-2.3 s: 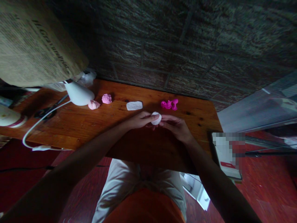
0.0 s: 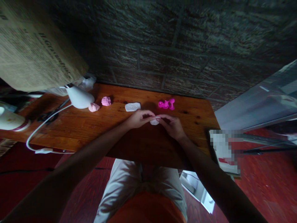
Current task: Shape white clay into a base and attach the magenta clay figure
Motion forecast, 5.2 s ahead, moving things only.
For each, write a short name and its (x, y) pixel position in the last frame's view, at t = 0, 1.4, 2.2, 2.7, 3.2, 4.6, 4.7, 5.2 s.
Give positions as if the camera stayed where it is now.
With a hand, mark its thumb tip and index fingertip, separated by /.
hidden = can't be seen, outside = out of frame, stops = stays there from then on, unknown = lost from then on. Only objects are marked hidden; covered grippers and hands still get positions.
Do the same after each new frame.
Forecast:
round white clay piece: (155, 121) (163, 119) (162, 118) (160, 118) (160, 116) (162, 118) (161, 118) (160, 113)
left hand: (156, 118)/(156, 119) (164, 117)/(158, 122) (165, 122)/(158, 127) (161, 114)/(156, 122) (161, 113)/(158, 121) (164, 116)/(158, 124) (166, 120)/(158, 126) (163, 116)/(158, 122)
right hand: (156, 120)/(155, 117) (163, 113)/(161, 123) (165, 113)/(160, 125) (160, 119)/(157, 124) (156, 120)/(156, 127) (163, 112)/(160, 122) (163, 112)/(160, 122) (163, 114)/(162, 123)

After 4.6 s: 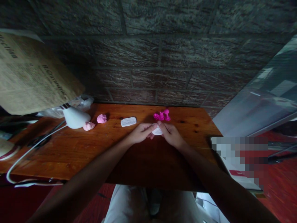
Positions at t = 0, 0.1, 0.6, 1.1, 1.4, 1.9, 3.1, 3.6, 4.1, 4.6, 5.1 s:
round white clay piece: (157, 130) (156, 129) (154, 125) (155, 132) (157, 126) (158, 129) (156, 144) (158, 146) (156, 147) (154, 148) (152, 148)
left hand: (159, 127)/(154, 137) (161, 131)/(155, 139) (158, 128)/(155, 134) (157, 125)/(152, 133) (158, 128)/(155, 137) (160, 130)/(153, 138) (151, 127)/(148, 131) (151, 127)/(147, 133) (129, 106)/(135, 112) (130, 107)/(137, 112) (124, 106)/(135, 109)
right hand: (157, 123)/(156, 135) (157, 123)/(156, 134) (157, 125)/(159, 135) (157, 127)/(159, 136) (161, 122)/(163, 133) (160, 124)/(163, 136) (158, 142)/(156, 139) (156, 141)/(159, 142) (136, 150)/(130, 130) (136, 150)/(129, 130) (143, 138)/(138, 120)

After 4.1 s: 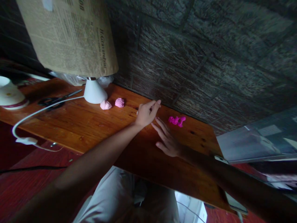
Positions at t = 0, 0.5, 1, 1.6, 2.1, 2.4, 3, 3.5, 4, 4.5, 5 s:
left hand: (160, 102)/(160, 108) (161, 103)/(162, 109) (156, 100)/(161, 105) (155, 100)/(161, 105) (157, 102)/(162, 107) (157, 102)/(161, 108) (154, 99)/(160, 105) (152, 99)/(158, 104) (153, 98)/(159, 103) (154, 102)/(159, 107) (154, 101)/(159, 106)
right hand: (154, 145)/(150, 124) (154, 145)/(150, 123) (166, 136)/(162, 117) (185, 116)/(172, 126) (169, 123)/(171, 140) (175, 118)/(177, 136) (161, 139)/(168, 144) (164, 149)/(171, 148) (155, 137)/(168, 148) (171, 124)/(186, 139) (161, 119)/(167, 135)

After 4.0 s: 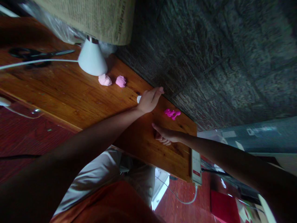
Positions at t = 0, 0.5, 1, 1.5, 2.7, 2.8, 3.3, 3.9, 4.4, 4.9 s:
left hand: (162, 88)/(164, 94) (163, 92)/(163, 98) (163, 91)/(163, 97) (165, 93)/(165, 98) (164, 92)/(164, 98) (164, 92)/(164, 98) (164, 93)/(165, 98) (165, 96)/(165, 101) (167, 102)/(164, 107) (170, 112)/(163, 118)
right hand: (152, 124)/(161, 136) (172, 117)/(181, 132) (162, 109)/(163, 125) (158, 119)/(166, 132) (152, 125)/(162, 136) (152, 124)/(161, 136) (156, 120)/(165, 132) (153, 124)/(163, 135) (159, 141)/(161, 135) (160, 142)/(162, 130)

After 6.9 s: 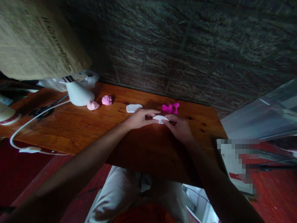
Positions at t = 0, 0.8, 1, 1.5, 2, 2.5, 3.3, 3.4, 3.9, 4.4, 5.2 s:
left hand: (158, 122)/(162, 114) (158, 122)/(158, 121) (158, 123)/(157, 122) (157, 124)/(157, 122) (159, 124)/(158, 123) (159, 124)/(157, 124) (158, 123)/(156, 121) (158, 122)/(157, 120) (155, 123)/(155, 121) (155, 123)/(153, 121) (159, 125)/(159, 122)

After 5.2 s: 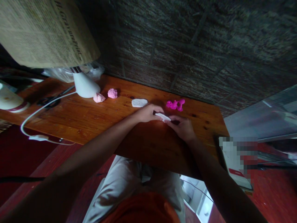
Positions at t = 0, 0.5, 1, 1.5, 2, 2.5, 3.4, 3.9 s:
round white clay piece: (163, 117) (165, 116) (162, 113) (161, 114) stops
left hand: (164, 120)/(164, 116) (163, 118)/(164, 113) (158, 115)/(158, 111) (157, 117)/(157, 113) (159, 115)/(160, 112) stops
right hand: (166, 121)/(165, 119) (166, 119)/(166, 118) (163, 116)/(165, 118) (162, 118)/(162, 117) (161, 117)/(160, 116) (162, 119)/(161, 116) (160, 117)/(159, 112) (159, 118)/(158, 115)

